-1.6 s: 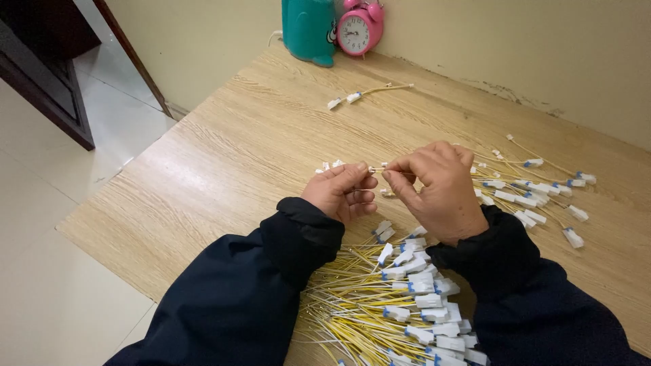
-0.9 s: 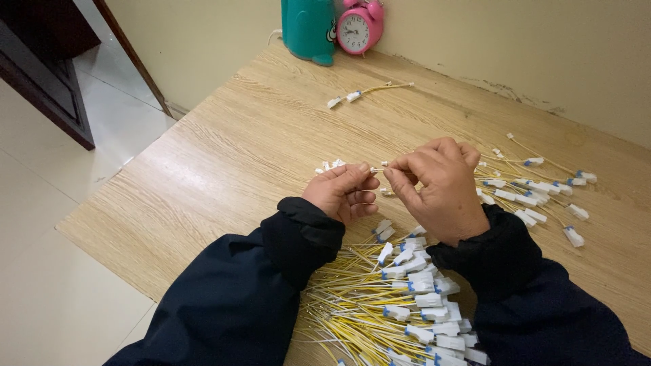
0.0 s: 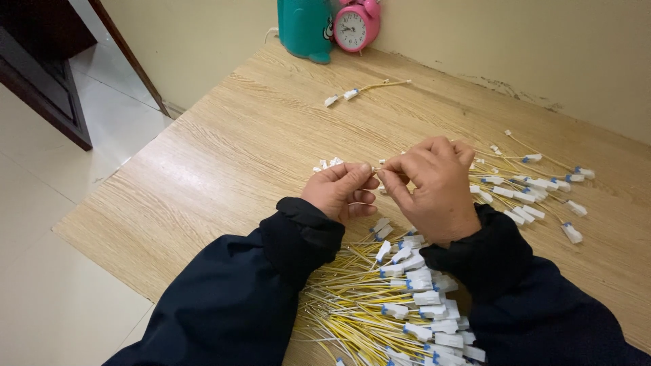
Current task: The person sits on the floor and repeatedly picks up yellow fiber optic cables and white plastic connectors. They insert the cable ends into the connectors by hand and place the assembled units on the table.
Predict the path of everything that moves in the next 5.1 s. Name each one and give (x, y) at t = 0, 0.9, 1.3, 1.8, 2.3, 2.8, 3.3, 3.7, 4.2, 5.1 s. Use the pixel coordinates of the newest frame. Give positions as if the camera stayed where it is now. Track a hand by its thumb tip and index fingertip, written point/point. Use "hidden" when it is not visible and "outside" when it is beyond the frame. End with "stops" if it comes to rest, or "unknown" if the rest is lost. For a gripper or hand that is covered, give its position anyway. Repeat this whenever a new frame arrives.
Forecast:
yellow and white cable with plug: (403, 178) (427, 187) hidden hidden hidden hidden hidden hidden hidden hidden
yellow and white cable with plug: (323, 345) (323, 345) (323, 345) (317, 343) (307, 304) (379, 236) (386, 182) (369, 180) (387, 175) (395, 160)
small white plastic connector: (370, 170) (384, 182) (384, 183) hidden hidden hidden hidden hidden hidden hidden
left hand: (369, 167)/(370, 173) (368, 172)/(366, 166) (338, 199)/(341, 188) (329, 359)/(335, 354) (323, 307)/(321, 290) (389, 236)/(383, 207) (373, 180)/(372, 175) (373, 179)/(370, 178) (319, 179)/(317, 186) (371, 166)/(369, 161)
right hand: (384, 169)/(386, 173) (406, 198)/(406, 191) (384, 224)/(375, 217) (386, 213)/(379, 200) (406, 233)/(396, 221) (429, 234)/(399, 206) (408, 191)/(405, 161) (387, 189)/(385, 154) (443, 178)/(432, 149) (385, 154)/(383, 162)

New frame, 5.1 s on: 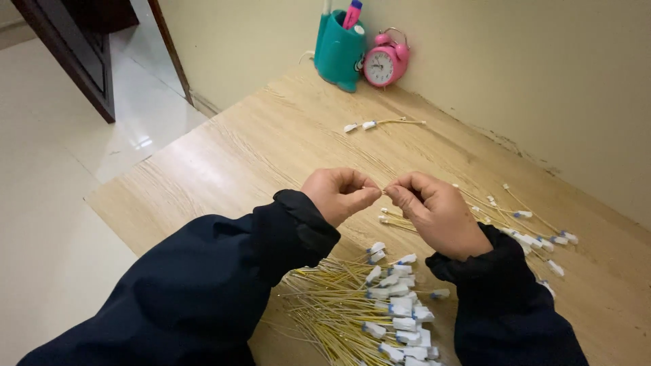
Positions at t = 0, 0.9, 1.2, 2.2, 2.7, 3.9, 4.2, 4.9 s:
yellow and white cable with plug: (399, 195) (397, 192) (398, 187) (396, 189) (394, 193) (386, 185) (387, 187) (402, 196)
left hand: (376, 196)/(375, 191) (371, 192)/(371, 188) (368, 185)/(372, 183) (361, 189)/(363, 183) (361, 190)/(361, 184) (335, 176)/(336, 182) (339, 181)/(341, 185) (358, 178)/(355, 170)
right hand: (391, 189)/(388, 196) (387, 190)/(384, 191) (387, 184)/(384, 190) (384, 182)/(377, 182) (378, 193)/(372, 192) (420, 201)/(411, 170) (410, 205)/(402, 179) (379, 190)/(377, 190)

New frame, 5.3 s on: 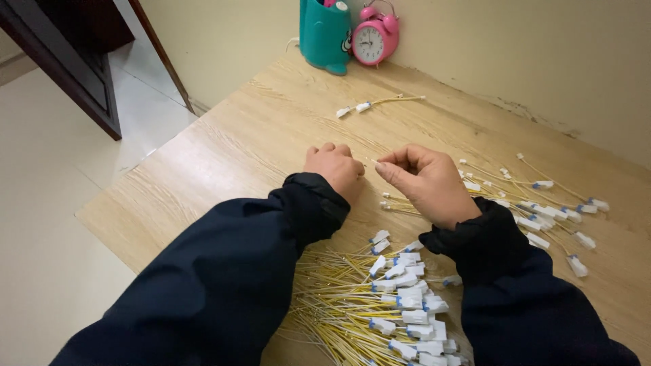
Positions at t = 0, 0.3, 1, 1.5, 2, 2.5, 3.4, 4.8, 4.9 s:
yellow and white cable with plug: (405, 168) (402, 170) (397, 178) (396, 178) (396, 176) (394, 179) (396, 183) (392, 177) (392, 177)
small white plastic connector: hidden hidden (345, 170) (361, 175) (351, 172) (351, 171) (356, 176) (346, 167) (347, 168)
left hand: (361, 176)/(360, 176) (359, 179)/(359, 177) (346, 169)/(347, 157) (363, 181)/(362, 173) (351, 174)/(351, 165) (347, 170)/(349, 163) (353, 177)/(355, 169) (340, 167)/(343, 163) (343, 169)/(344, 163)
right hand: (379, 167)/(379, 163) (378, 171)/(379, 168) (371, 179)/(370, 177) (371, 177)/(370, 176) (374, 168)/(372, 174) (369, 177)/(367, 181) (370, 181)/(371, 184) (367, 188)/(361, 186) (366, 186)/(363, 186)

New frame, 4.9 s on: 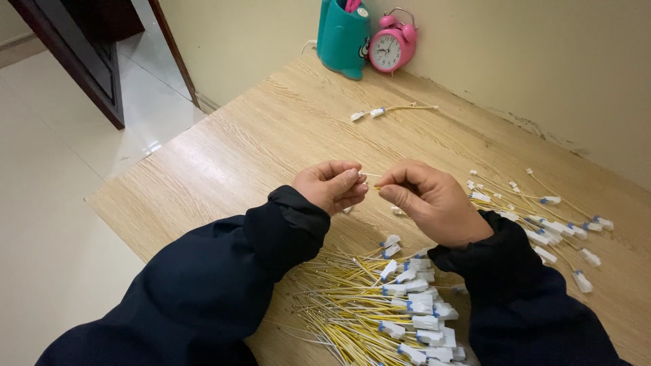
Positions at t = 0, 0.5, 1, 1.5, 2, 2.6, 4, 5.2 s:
yellow and white cable with plug: (407, 184) (414, 184) (414, 184) (414, 184) (413, 184) (413, 186) (440, 190) hidden
small white plastic connector: (360, 172) (368, 178) (369, 179) (369, 180) (369, 181) (371, 181) (400, 182) hidden
left hand: (356, 172)/(357, 167) (363, 178)/(363, 168) (364, 178)/(363, 168) (364, 180)/(363, 169) (365, 180)/(363, 169) (366, 182)/(363, 169) (385, 225)/(378, 218) (378, 256)/(375, 242)
right hand: (383, 191)/(380, 191) (385, 181)/(387, 184) (387, 180)/(387, 185) (386, 183)/(390, 189) (388, 184)/(391, 190) (385, 185)/(389, 191) (412, 183)/(413, 177) (394, 247)/(395, 241)

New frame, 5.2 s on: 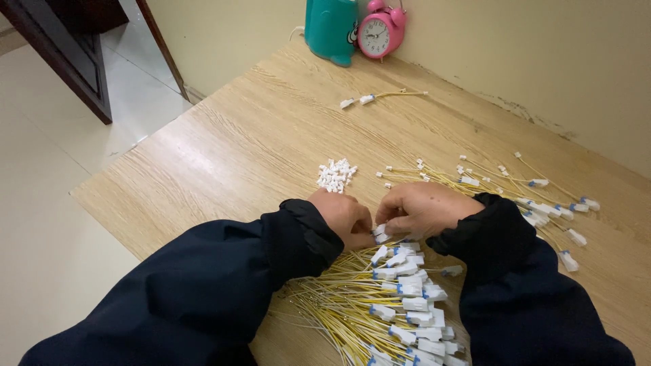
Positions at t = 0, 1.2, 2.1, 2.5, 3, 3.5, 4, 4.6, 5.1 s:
yellow and white cable with plug: (364, 237) (384, 190) (407, 164) (415, 168) (400, 189) (406, 186) (405, 178) stops
left hand: (370, 242)/(366, 228) (383, 195)/(383, 195) (375, 189)/(382, 185) (375, 199)/(385, 204) (373, 197)/(377, 200) (368, 189)/(368, 180) (339, 145)/(338, 135) (358, 171)/(353, 167) (356, 167)/(353, 162)
right hand: (384, 232)/(385, 226) (406, 193)/(400, 179) (461, 164)/(460, 146) (463, 165)/(460, 146) (377, 194)/(374, 191) (381, 185)/(378, 190) (381, 175)/(379, 175) stops

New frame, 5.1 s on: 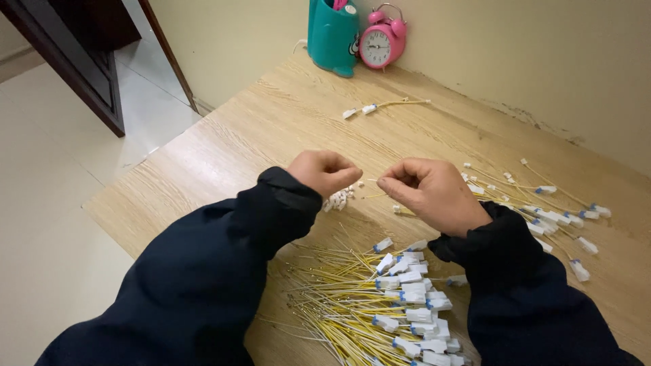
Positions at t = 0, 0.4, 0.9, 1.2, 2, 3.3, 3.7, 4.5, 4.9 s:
left hand: (359, 175)/(356, 171) (354, 171)/(360, 167) (358, 176)/(365, 163) (362, 178)/(367, 168) (358, 172)/(362, 167) (359, 174)/(360, 163) (361, 176)/(360, 164) (361, 173)/(361, 159) (354, 171)/(355, 160)
right hand: (385, 186)/(383, 185) (383, 186)/(376, 182) (381, 185)/(376, 181) (381, 178)/(380, 176) (381, 176)/(382, 175) (382, 177)/(383, 177) (381, 178)/(380, 177) (378, 173)/(373, 168) (369, 184)/(368, 175)

